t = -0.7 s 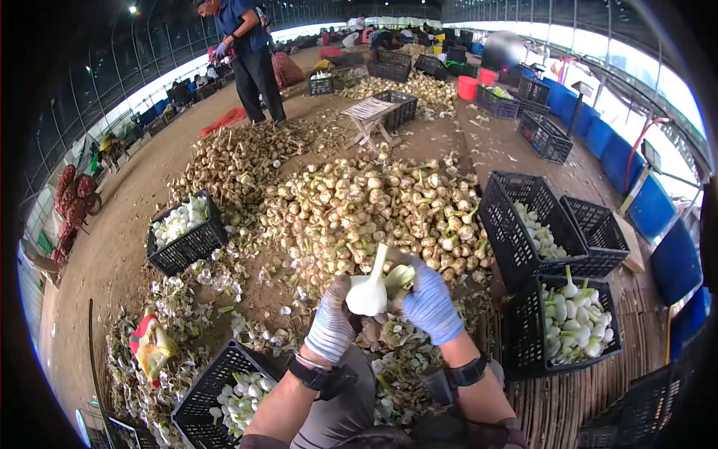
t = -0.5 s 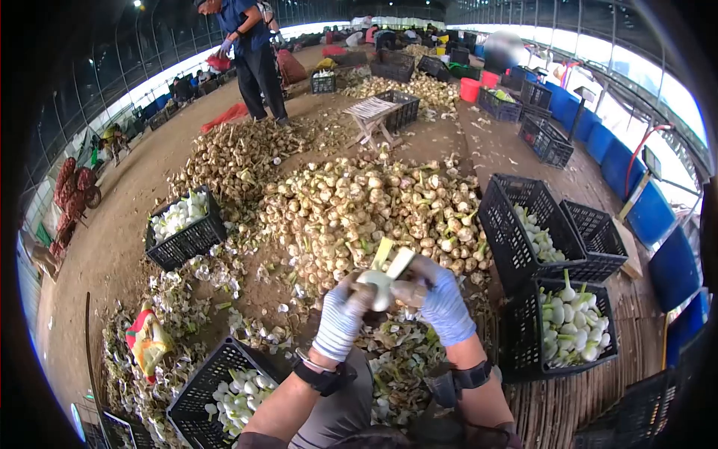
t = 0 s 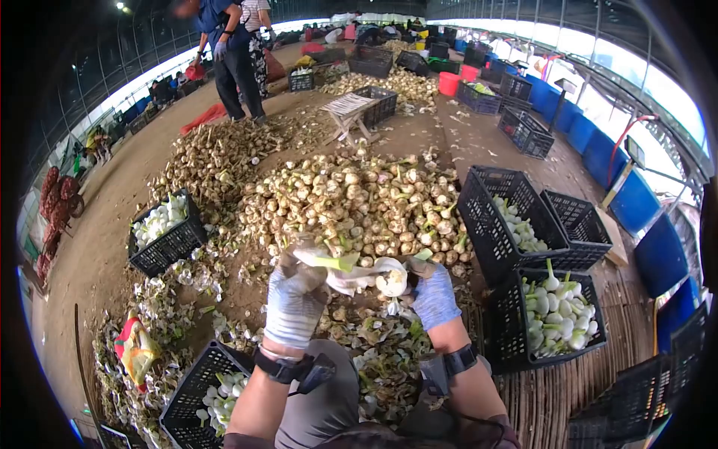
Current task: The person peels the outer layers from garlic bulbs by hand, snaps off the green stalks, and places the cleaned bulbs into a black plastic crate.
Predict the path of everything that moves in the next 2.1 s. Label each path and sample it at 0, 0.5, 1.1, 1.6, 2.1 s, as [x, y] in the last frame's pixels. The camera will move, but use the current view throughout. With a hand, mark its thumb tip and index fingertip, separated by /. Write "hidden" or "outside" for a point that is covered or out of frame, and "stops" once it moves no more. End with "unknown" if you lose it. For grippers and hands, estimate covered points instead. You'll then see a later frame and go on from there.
white garlic bulb: [392, 278] [376, 275] [376, 266] [469, 246] hidden
garlic outer peel with green stalk: [333, 265] [378, 332] hidden hidden hidden
left hand: [320, 275]/[313, 249] [338, 278]/[348, 291] [329, 275]/[332, 260] [359, 336]/[360, 328] [367, 343]/[374, 339]
right hand: [409, 256]/[401, 263] [398, 265]/[395, 261] [392, 262]/[384, 259] [485, 247]/[479, 248] [535, 264]/[534, 260]

